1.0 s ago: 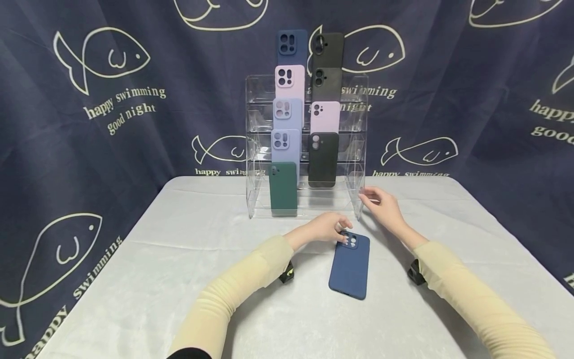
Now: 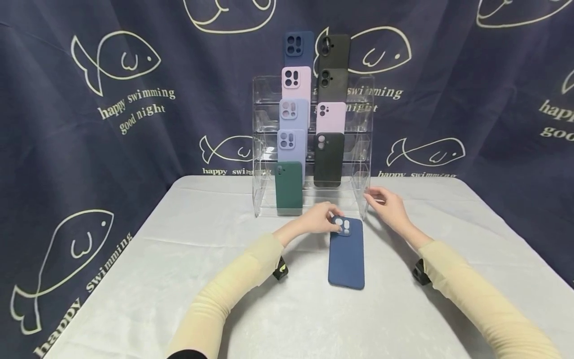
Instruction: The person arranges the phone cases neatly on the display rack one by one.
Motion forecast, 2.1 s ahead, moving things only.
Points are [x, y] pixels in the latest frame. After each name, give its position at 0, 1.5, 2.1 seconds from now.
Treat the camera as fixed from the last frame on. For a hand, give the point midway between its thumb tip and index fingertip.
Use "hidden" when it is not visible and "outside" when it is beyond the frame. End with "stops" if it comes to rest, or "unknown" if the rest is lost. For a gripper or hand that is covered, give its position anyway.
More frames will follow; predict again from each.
dark blue phone case: [346, 253] [335, 170] [328, 184]
left hand: [347, 224] [332, 148] [331, 161]

